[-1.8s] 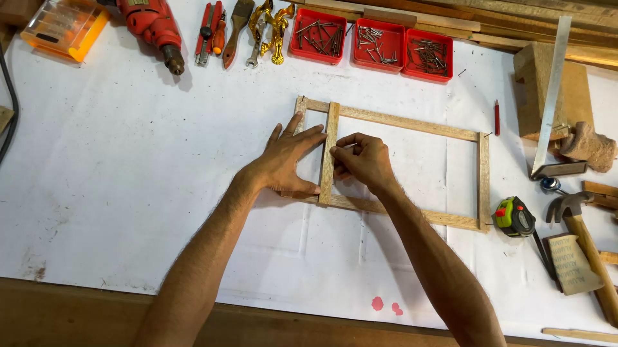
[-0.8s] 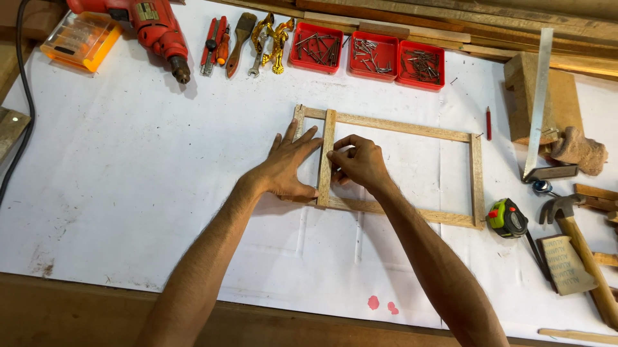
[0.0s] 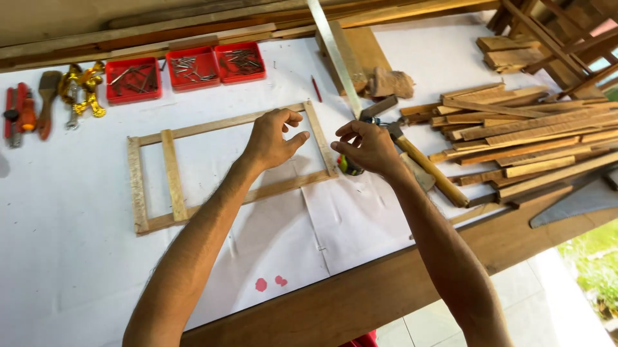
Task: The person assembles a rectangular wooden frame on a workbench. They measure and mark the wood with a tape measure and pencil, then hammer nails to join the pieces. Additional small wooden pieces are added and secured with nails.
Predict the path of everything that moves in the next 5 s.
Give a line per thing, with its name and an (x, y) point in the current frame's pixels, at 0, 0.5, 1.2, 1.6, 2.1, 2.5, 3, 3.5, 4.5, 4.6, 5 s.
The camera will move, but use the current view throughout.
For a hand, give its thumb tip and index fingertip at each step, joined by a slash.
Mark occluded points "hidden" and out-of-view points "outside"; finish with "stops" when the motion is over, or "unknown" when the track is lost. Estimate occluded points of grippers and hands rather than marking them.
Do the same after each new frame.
green and black tape measure: (350, 165) (364, 154) (215, 157) (186, 126) (192, 123) (191, 123) (193, 123) (223, 104) (375, 172) stops
left hand: (308, 137)/(300, 121) (350, 151)/(354, 138) (199, 151)/(192, 156) (124, 135)/(122, 132) (143, 134)/(143, 127) (144, 132)/(144, 132) (148, 133)/(146, 132) (212, 106)/(205, 83) (340, 158)/(340, 142) (324, 155)/(322, 140) (225, 165)/(213, 154)
right hand: (333, 145)/(340, 135) (356, 176)/(368, 146) (214, 174)/(210, 150) (191, 132)/(190, 132) (191, 121)/(197, 126) (191, 120)/(197, 126) (189, 121)/(195, 127) (219, 112)/(224, 92) (347, 157)/(354, 143) (338, 150)/(345, 138) (312, 143)/(325, 124)

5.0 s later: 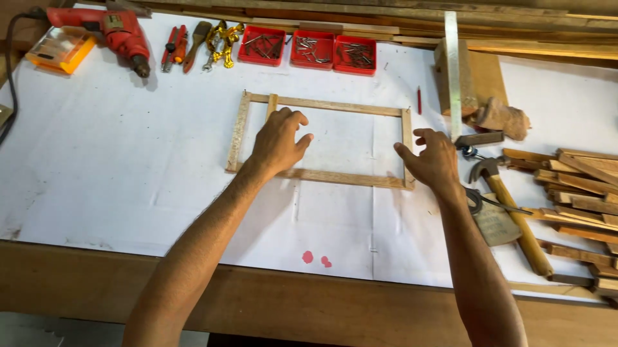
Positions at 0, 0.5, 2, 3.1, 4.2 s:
green and black tape measure: (471, 201) (471, 201) (471, 201) hidden (423, 148)
short wooden crosspiece: (271, 107) (263, 131) (211, 120) (208, 111) (208, 111)
left hand: (311, 138)/(304, 124) (245, 134)/(234, 117) (195, 123)/(187, 107) (333, 112)/(331, 90) (403, 139)/(405, 133)
right hand: (397, 148)/(418, 134) (407, 156)/(419, 140) (356, 142)/(370, 134) (409, 151)/(423, 142) (405, 163)/(425, 136)

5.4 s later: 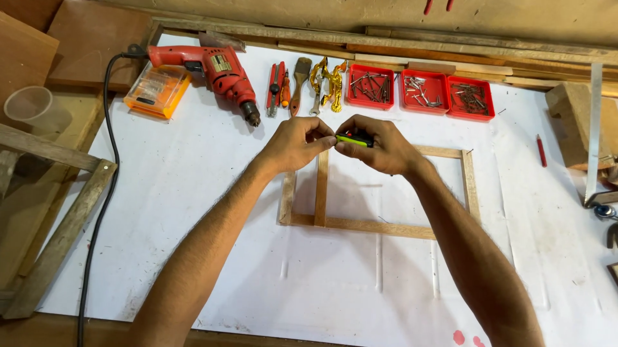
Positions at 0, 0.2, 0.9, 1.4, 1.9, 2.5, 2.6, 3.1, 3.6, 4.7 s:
green and black tape measure: (355, 139) (358, 139) (371, 142) (370, 142) (370, 142) (369, 143) (369, 144) (369, 151) (443, 194) (539, 249)
left hand: (334, 142)/(330, 140) (316, 138)/(315, 136) (305, 139)/(303, 138) (304, 138)/(303, 138) (304, 138)/(303, 139) (303, 139)/(302, 140) (303, 140)/(302, 140) (300, 148)/(299, 146) (423, 195)/(426, 177) (531, 247)/(533, 233)
right hand: (339, 147)/(342, 139) (344, 144)/(340, 136) (359, 145)/(356, 140) (358, 144)/(356, 141) (358, 145)/(355, 141) (358, 146)/(356, 141) (357, 147)/(355, 142) (357, 155)/(357, 146) (425, 213)/(441, 195) (532, 261)/(547, 239)

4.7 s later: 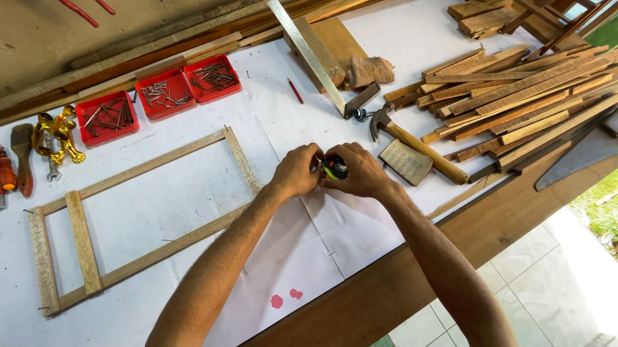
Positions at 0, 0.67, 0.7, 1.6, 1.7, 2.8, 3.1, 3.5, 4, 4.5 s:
claw hammer with wooden handle: (418, 146) (415, 145) (417, 147) (201, 200) (191, 207) (222, 219) stops
small metal nail: hidden hidden hidden hidden hidden hidden hidden hidden (214, 76) (164, 88)
left hand: (322, 172)/(319, 159) (323, 146)/(321, 134) (322, 146)/(319, 133) (154, 231)/(142, 213) (147, 237)/(136, 220) (171, 129)/(165, 126) (189, 113)/(187, 110) (212, 94)/(208, 88) (199, 82)/(196, 74) (162, 92)/(160, 87)
right hand: (324, 185)/(326, 158) (393, 137)/(395, 128) (392, 136)/(396, 128) (188, 211)/(190, 197) (178, 218)/(180, 205) (214, 129)/(218, 122) (236, 94)/(233, 93) (232, 86)/(223, 78) (220, 77)/(224, 74) (170, 84)/(176, 87)

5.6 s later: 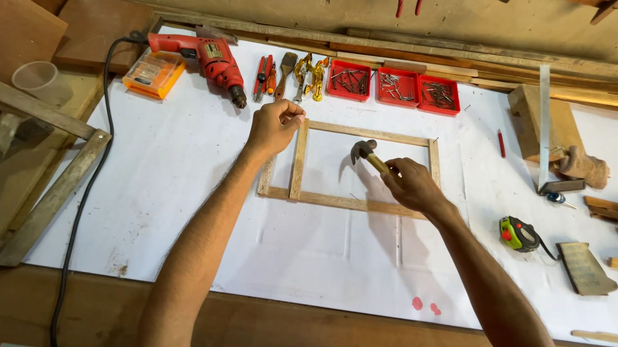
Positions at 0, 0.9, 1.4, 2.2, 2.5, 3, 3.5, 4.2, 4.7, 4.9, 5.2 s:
claw hammer with wooden handle: (386, 173) (382, 163) (368, 155) (364, 139) (365, 141) (363, 142) (362, 141) (351, 132) (345, 137) (348, 129) (342, 144)
small metal nail: (304, 116) (300, 133) (302, 130) (310, 134) (312, 136) (312, 135) (312, 134) (310, 134) (309, 132) (309, 134) hidden
left hand: (303, 117)/(302, 115) (297, 140)/(296, 140) (302, 131)/(301, 129) (307, 131)/(306, 128) stops
right hand: (384, 174)/(387, 168) (367, 163)/(366, 152) (351, 149)/(352, 144) (350, 129)/(350, 130) (350, 132)/(351, 133) (348, 133)/(348, 132) (347, 133)/(347, 132) (339, 132)/(337, 106) (335, 138)/(331, 110) (338, 131)/(335, 98) (331, 145)/(327, 117)

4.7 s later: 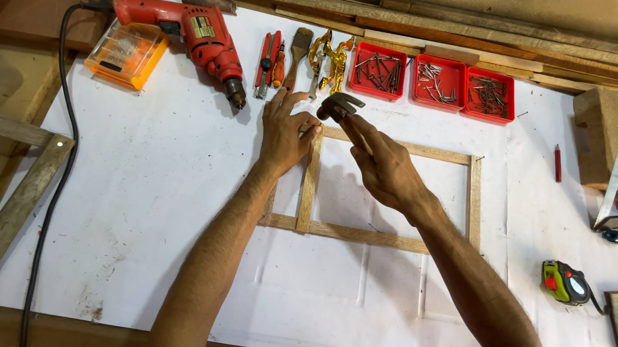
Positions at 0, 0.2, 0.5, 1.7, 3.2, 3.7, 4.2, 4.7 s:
green and black tape measure: (565, 283) (565, 283) (565, 283) (565, 283) (565, 283) (557, 277) (610, 325) (382, 234)
claw hammer with wooden handle: (367, 147) (373, 141) (362, 156) (362, 161) (524, 239) (518, 260) stops
small metal nail: (319, 127) (318, 129) hidden hidden (299, 127) stops
left hand: (320, 129)/(316, 126) (318, 129)/(313, 128) (318, 129)/(314, 125) (317, 130)/(313, 126) (498, 194)/(499, 182) (523, 232)/(520, 213) (555, 287)/(551, 258) (357, 211)/(350, 198)
right hand: (355, 150)/(353, 115) (360, 145)/(362, 103) (350, 158)/(347, 124) (349, 160)/(350, 128) (512, 232)/(529, 220) (521, 286)/(546, 247) (579, 316)/(603, 276) (355, 237)/(369, 203)

